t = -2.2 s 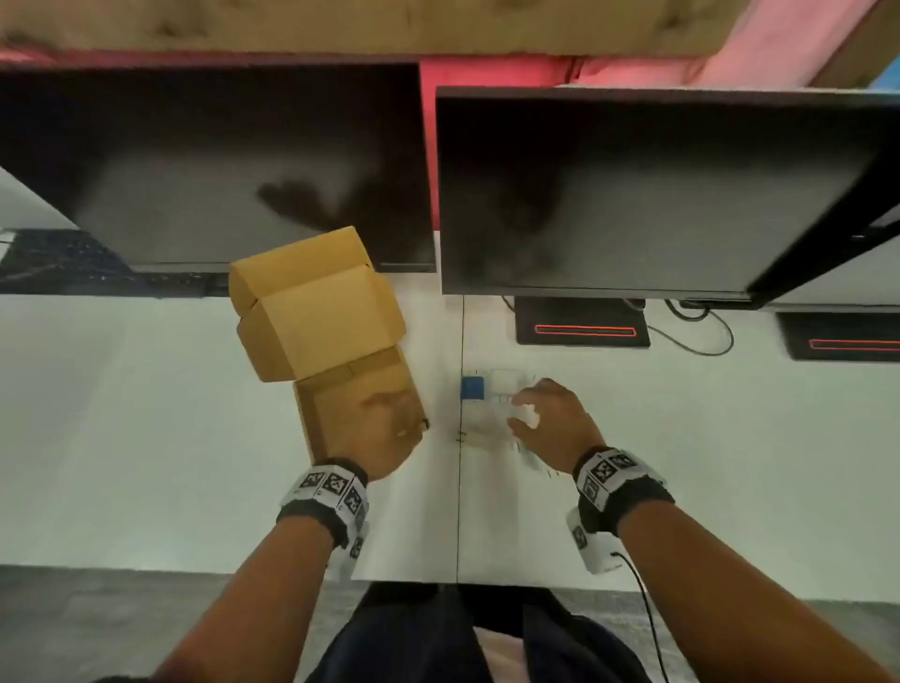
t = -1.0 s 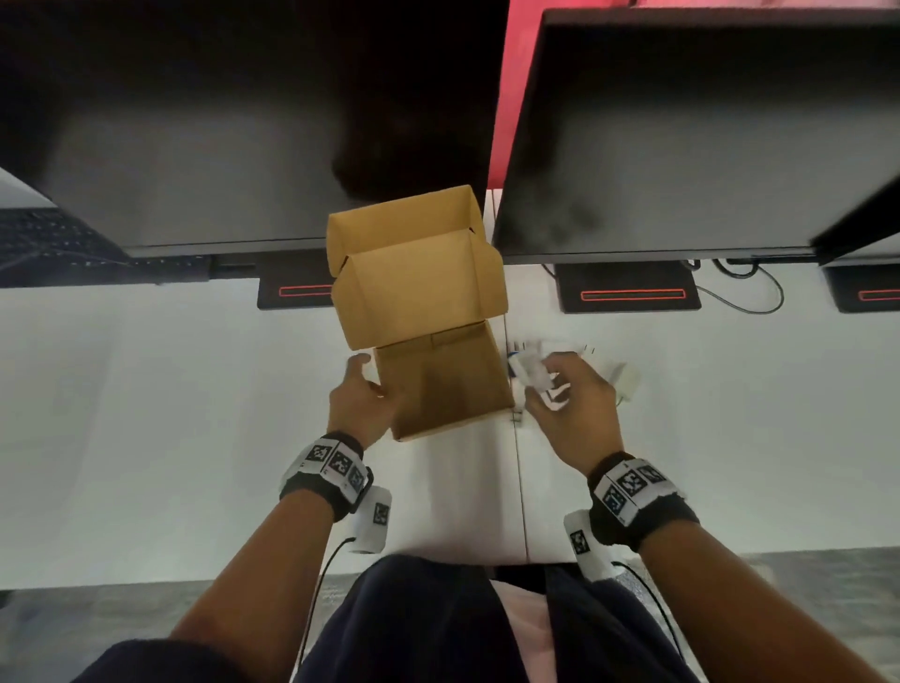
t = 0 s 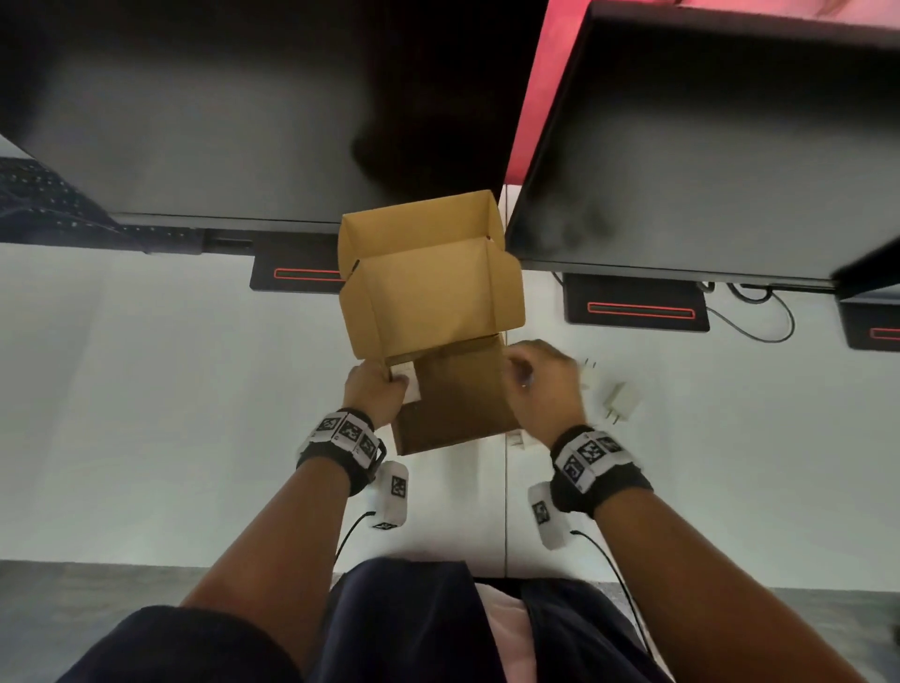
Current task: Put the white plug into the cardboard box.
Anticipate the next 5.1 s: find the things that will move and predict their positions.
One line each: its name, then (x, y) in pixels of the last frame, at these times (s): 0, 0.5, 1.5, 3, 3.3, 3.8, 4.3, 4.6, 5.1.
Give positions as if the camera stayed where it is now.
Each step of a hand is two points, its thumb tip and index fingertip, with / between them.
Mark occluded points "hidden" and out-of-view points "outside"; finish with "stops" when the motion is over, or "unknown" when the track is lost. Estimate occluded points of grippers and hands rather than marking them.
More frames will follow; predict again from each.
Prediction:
large white plug: (554, 358) (554, 351) (427, 365) stops
large white plug: (593, 443) (593, 443) (593, 443) (449, 361) stops
large white plug: (623, 400) (623, 400) (623, 400) (623, 400) (623, 400) (587, 377) (544, 350) (470, 353) (477, 352)
left hand: (399, 380)/(399, 385) (398, 378)/(398, 379) (420, 379)/(410, 377) (421, 372)/(403, 377) (421, 367)/(402, 372) (417, 369)/(404, 371) (420, 371)/(403, 369) (417, 371)/(402, 369) (423, 371)/(395, 362)
right hand: (507, 364)/(500, 361) (555, 371)/(560, 330) (442, 408)/(428, 380) (443, 365)/(454, 365) (456, 375)/(457, 367) (601, 397)/(628, 380) (529, 372)/(549, 334) (476, 369)/(473, 351) (481, 378)/(485, 366)

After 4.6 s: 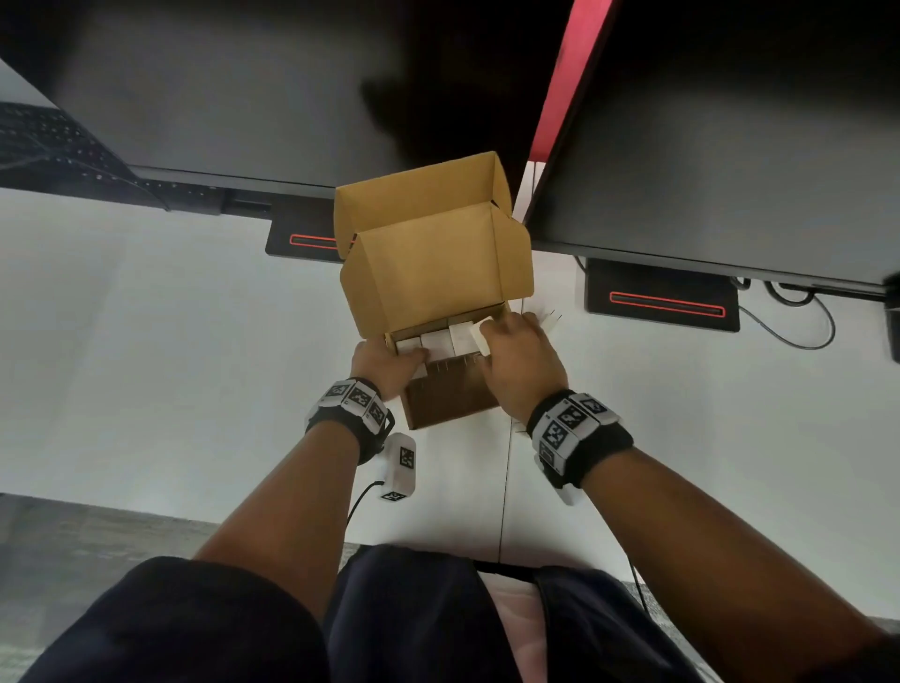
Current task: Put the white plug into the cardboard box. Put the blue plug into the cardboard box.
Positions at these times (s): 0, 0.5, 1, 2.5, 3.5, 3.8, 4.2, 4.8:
blue plug: (535, 356) (535, 356) (535, 356) (535, 356) (535, 356) (537, 360) (524, 340) (453, 395)
slim white plug: (542, 424) (542, 424) (542, 424) (473, 383) (430, 405) stops
small white plug: hidden hidden (543, 333) (566, 357) (566, 350) (567, 352) stops
left hand: (427, 349)/(413, 346) (432, 349)/(406, 338) (410, 362)/(408, 360) (404, 359)/(402, 356) stops
right hand: (487, 351)/(485, 332) (492, 361)/(497, 349) (549, 341)/(547, 323) (461, 397)/(471, 378) (559, 358)/(569, 334) (548, 382)/(526, 348) (520, 360)/(527, 315) (464, 402)/(453, 392)

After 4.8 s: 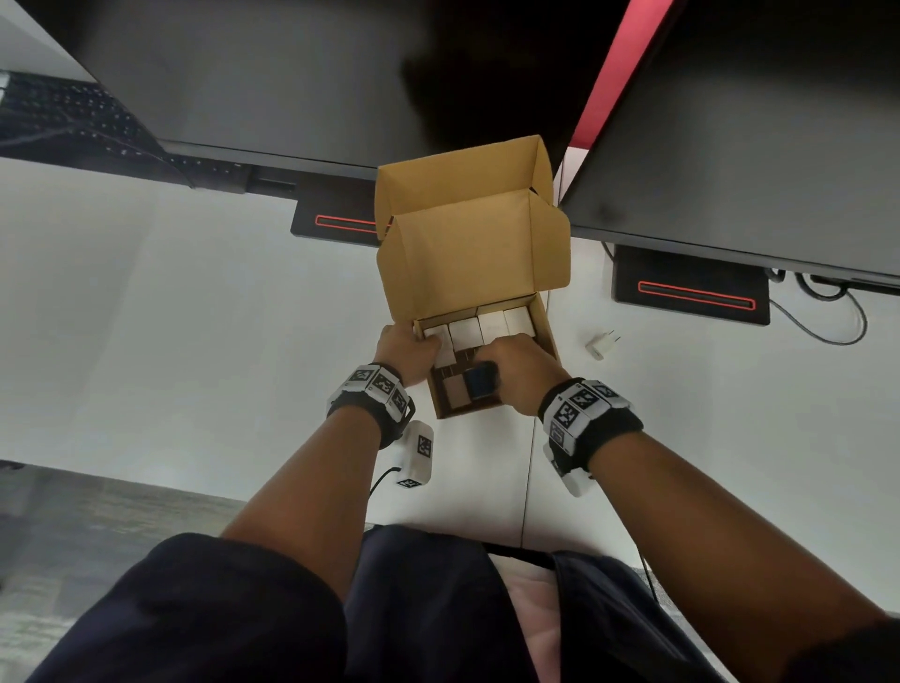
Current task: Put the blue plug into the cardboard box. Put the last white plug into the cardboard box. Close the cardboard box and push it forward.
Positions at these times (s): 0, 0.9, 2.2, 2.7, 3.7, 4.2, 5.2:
brown cardboard box: (475, 289) (473, 289) (476, 289) (481, 305) (487, 382) (486, 384) (519, 305)
small white plug: (602, 345) (603, 349) (501, 388) (501, 388) hidden hidden hidden
left hand: (434, 339)/(434, 341) (443, 339)/(436, 340) (442, 334)/(434, 318) (398, 287)/(419, 274) (424, 363)/(406, 347) (441, 420)/(432, 431) (475, 348)/(462, 292)
right hand: (490, 388)/(479, 378) (594, 359)/(601, 339) (518, 361)/(510, 352) (556, 278)/(542, 262) (532, 408)/(543, 409) (539, 431)/(537, 430) (569, 372)/(566, 342)

